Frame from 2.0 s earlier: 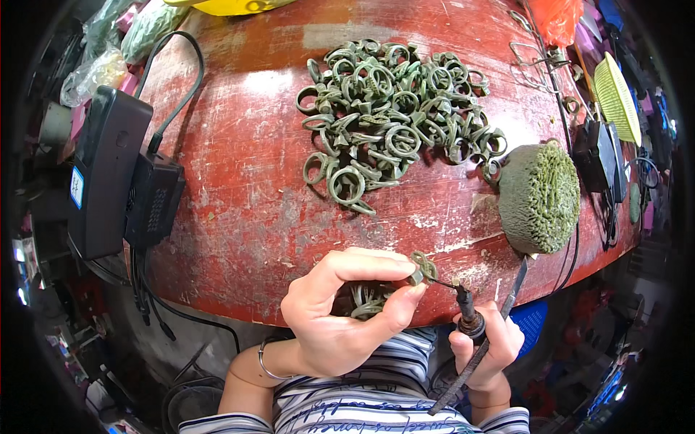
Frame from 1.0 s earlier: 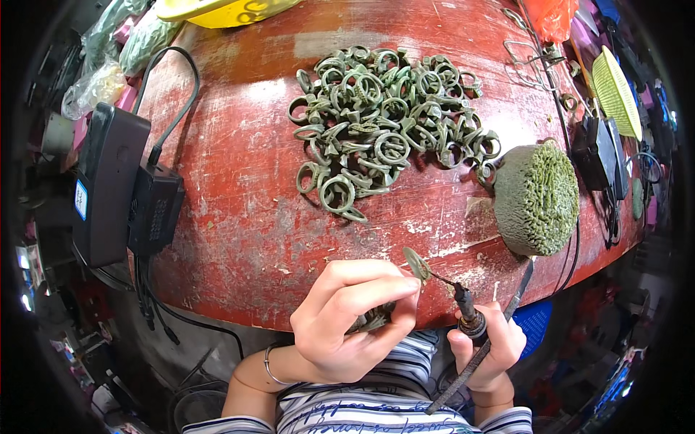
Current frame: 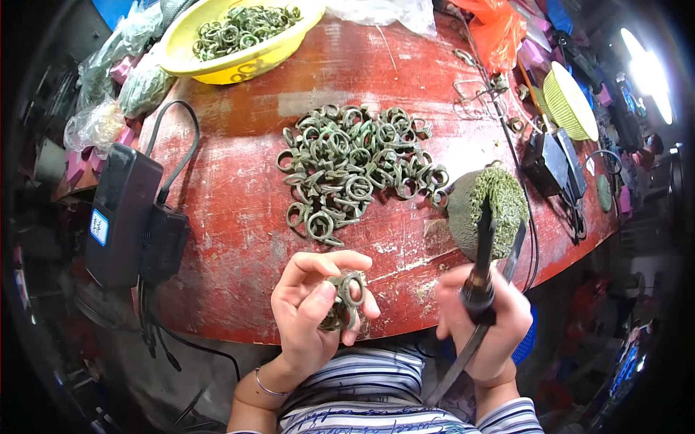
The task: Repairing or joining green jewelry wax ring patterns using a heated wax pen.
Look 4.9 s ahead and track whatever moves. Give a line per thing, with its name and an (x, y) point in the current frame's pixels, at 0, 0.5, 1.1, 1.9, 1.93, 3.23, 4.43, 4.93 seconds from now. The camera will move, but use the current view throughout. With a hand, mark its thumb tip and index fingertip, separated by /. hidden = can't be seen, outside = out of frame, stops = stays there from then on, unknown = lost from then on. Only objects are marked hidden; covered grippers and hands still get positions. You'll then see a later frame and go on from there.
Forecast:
black heated wax pen: (481, 266) (402, 243) (438, 269) (434, 293) (436, 295) (449, 320) (442, 314) (450, 311)
long metal scraper blade: (484, 323) (437, 292) (463, 314) (447, 330) (449, 330) (468, 341) stops
bunch of green wax rings: (331, 312) (335, 301) (359, 298) (351, 307) (350, 307) (350, 317) (359, 323) (354, 319)
left hand: (326, 286)/(336, 267) (371, 292)/(368, 287) (383, 283)/(392, 265) (392, 303)/(387, 281) (391, 303)/(387, 281) (387, 302)/(378, 284) (382, 303)/(387, 292) (384, 303)/(388, 287)
right hand: (436, 297)/(454, 274) (398, 274)/(411, 261) (421, 300)/(433, 289) (398, 319)/(410, 294) (397, 321)/(409, 295) (416, 342)/(445, 321) (416, 335)/(443, 317) (416, 336)/(444, 315)

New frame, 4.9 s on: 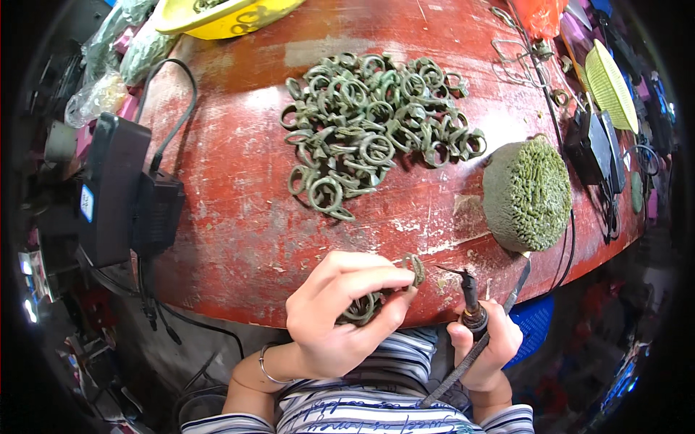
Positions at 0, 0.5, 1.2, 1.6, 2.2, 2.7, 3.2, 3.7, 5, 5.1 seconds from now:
black heated wax pen: (472, 304) (466, 289) (452, 284) (466, 261) (472, 262) (463, 312) (462, 307) (464, 313) (482, 306) (481, 305)
long metal scraper blade: (483, 340) (479, 328) (456, 330) (463, 319) (474, 324) (485, 343) (483, 342) (483, 342) (492, 338) (493, 337)
bunch of green wax rings: (362, 308) (285, 267) (344, 293) (373, 322) (360, 312) (352, 298) (355, 302) (355, 301) (360, 312) (361, 313)
green wax ring: (326, 194) (326, 194) (396, 259) (435, 268) (428, 303) (408, 272) (407, 268) (408, 271) (402, 255) (402, 257)
left hand: (399, 290)/(406, 276) (338, 256)/(326, 248) (385, 283)/(377, 265) (408, 309)/(419, 275) (416, 316)/(423, 285) (400, 291)/(392, 262) (400, 290)/(393, 263) (402, 295)/(388, 263) (392, 290)/(399, 272) (394, 289)/(400, 274)
right hand: (432, 328)/(465, 307) (423, 319)/(454, 298) (399, 316)/(422, 288) (411, 294)/(432, 274) (427, 305)/(441, 272) (432, 334)/(464, 312) (433, 330)/(463, 311) (431, 333)/(463, 313) (452, 328)/(468, 311) (451, 328)/(467, 311)

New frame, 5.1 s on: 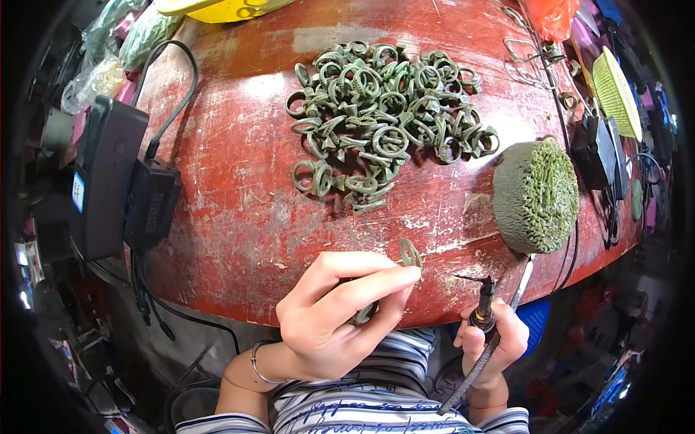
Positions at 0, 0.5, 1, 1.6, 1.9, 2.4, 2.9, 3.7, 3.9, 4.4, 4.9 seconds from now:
black heated wax pen: (484, 306) (479, 304) (456, 309) (450, 304) (458, 304) (454, 306) (462, 309) (477, 302) (475, 299) (474, 298) (447, 292)
long metal scraper blade: (495, 339) (492, 339) (481, 342) (478, 340) (482, 341) (481, 340) (483, 342) (490, 337) (489, 336) (485, 340) (459, 339)
bunch of green wax rings: (365, 314) (360, 306) (365, 308) (366, 312) (366, 314) (367, 314) (362, 312) (315, 252) (327, 248) (349, 275) (332, 282)
green wax ring: hidden hidden hidden hidden hidden hidden hidden hidden (358, 181) (375, 251) (386, 272)
left hand: (399, 288)/(408, 273) (396, 286)/(406, 264) (393, 289)/(406, 269) (396, 292)/(407, 274) (395, 296)/(409, 273) (395, 293)/(408, 273) (392, 290)/(401, 271) (347, 224)/(355, 203) (345, 221)/(355, 191) (381, 260)/(384, 234) (356, 260)/(375, 236)
right hand: (454, 329)/(470, 312) (448, 328)/(469, 309) (422, 330)/(458, 309) (420, 328)/(460, 306) (424, 328)/(459, 307) (424, 330)/(461, 306) (429, 330)/(460, 309) (446, 327)/(464, 309) (446, 326)/(464, 308) (442, 323)/(464, 308) (407, 310)/(433, 281)

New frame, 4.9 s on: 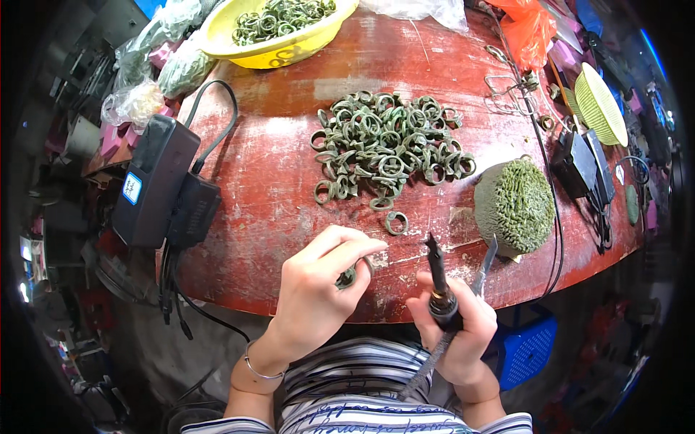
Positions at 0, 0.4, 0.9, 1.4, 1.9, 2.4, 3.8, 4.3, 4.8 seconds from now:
black heated wax pen: (440, 288) (429, 276) (481, 274) (477, 274) (483, 286) (453, 308) (451, 312) (468, 307) (455, 311)
long metal scraper blade: (453, 328) (444, 328) (474, 333) (472, 330) (472, 328) (475, 342) (473, 342) (483, 339) (478, 339)
bunch of green wax rings: (344, 278) (355, 288) (357, 298) (358, 308) (364, 300) (359, 295) (356, 294) (362, 300) (365, 306)
green wax ring: (387, 269) (395, 282) (421, 297) (426, 304) (421, 296) (410, 277) (407, 271) (404, 265) (405, 262)
left hand: (364, 261)/(379, 240) (386, 284)/(400, 262) (403, 300)/(408, 283) (407, 309)/(411, 291) (410, 303)/(413, 281) (402, 287)/(397, 268) (401, 289)/(392, 261) (398, 288)/(399, 267) (396, 296)/(405, 268)
right hand: (407, 305)/(426, 277) (395, 301)/(417, 280) (430, 300)/(428, 298) (433, 301)/(428, 313) (425, 308)/(428, 297) (428, 334)/(451, 313) (430, 332)/(456, 316) (441, 327)/(461, 313) (430, 330)/(459, 312)

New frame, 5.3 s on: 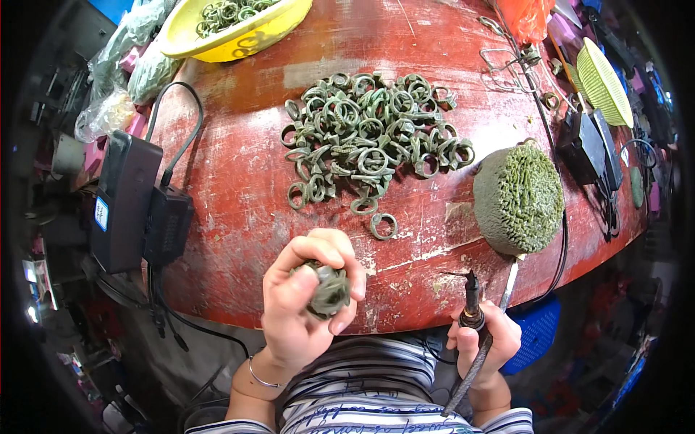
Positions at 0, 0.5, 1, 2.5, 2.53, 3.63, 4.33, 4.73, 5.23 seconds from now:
black heated wax pen: (471, 305) (472, 300) (466, 301) (449, 305) (449, 305) (478, 299) (465, 276) (445, 308) (436, 310)
long metal scraper blade: (486, 342) (489, 339) (487, 341) (480, 340) (480, 340) (469, 337) (470, 330) (466, 344) (464, 343)
bunch of green wax rings: (326, 290) (349, 248) (359, 287) (345, 296) (345, 296) (355, 321) (335, 308) (328, 305) (328, 306)
green wax ring: (382, 226) (384, 224) (415, 271) (395, 267) (395, 267) (422, 297) (392, 278) (363, 262) (364, 264)
left hand: (314, 269)/(339, 257) (379, 230)/(375, 215) (399, 272)/(404, 259) (384, 280)/(383, 259) (384, 280)/(383, 260) (407, 316)/(406, 291) (380, 303)/(373, 285) (365, 285)/(350, 276) (369, 290)/(350, 276)
right hand: (445, 331)/(461, 311) (450, 329)/(459, 310) (441, 331)/(459, 309) (428, 330)/(458, 311) (428, 329)/(458, 311) (408, 323)/(426, 293) (415, 310)/(427, 282) (414, 329)/(443, 312) (408, 330)/(440, 313)

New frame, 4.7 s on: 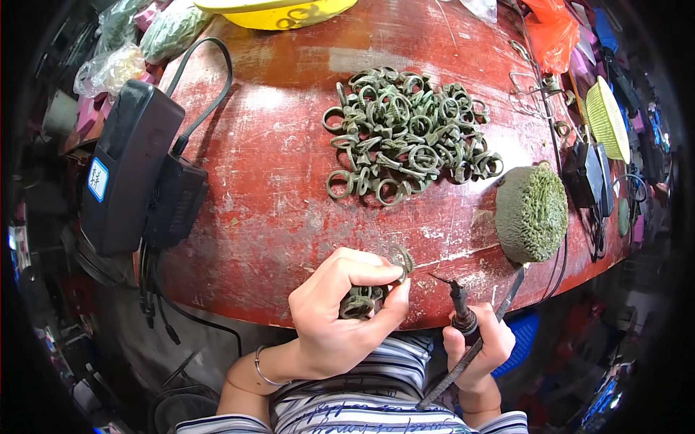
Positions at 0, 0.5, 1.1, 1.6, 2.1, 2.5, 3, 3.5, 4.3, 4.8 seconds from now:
black heated wax pen: (462, 308) (451, 310) (456, 307) (422, 227) (415, 240) (454, 252) (497, 287) (480, 314) (465, 313) (487, 314)
long metal scraper blade: (480, 342) (476, 342) (478, 342) (451, 290) (447, 295) (470, 309) (491, 324) (491, 339) stops
bunch of green wax rings: (361, 303) (361, 304) (362, 307) (321, 289) (331, 285) (379, 280) (383, 296) (385, 305) stops
green wax ring: (401, 260) (400, 262) (404, 264) (358, 271) hidden hidden hidden hidden hidden hidden
green wax ring: (389, 192) (389, 192) (389, 192) (389, 192) (400, 251) (411, 259) (449, 284) (439, 277) (436, 275) (435, 272)
left hand: (397, 283)/(389, 273) (399, 288)/(389, 273) (401, 289)/(392, 277) (319, 269)/(343, 243) (386, 289)/(367, 278) (396, 268)/(400, 247) (434, 297)/(425, 270) (425, 296)/(428, 271) (420, 293)/(421, 267) (420, 292)/(421, 267)
right hand: (432, 328)/(458, 312) (423, 328)/(455, 313) (424, 328)/(457, 310) (397, 262)/(413, 215) (400, 271)/(414, 252) (420, 284)/(434, 270) (437, 308)/(449, 286) (437, 336)/(464, 304) (435, 331)/(464, 317) (447, 335)/(466, 318)

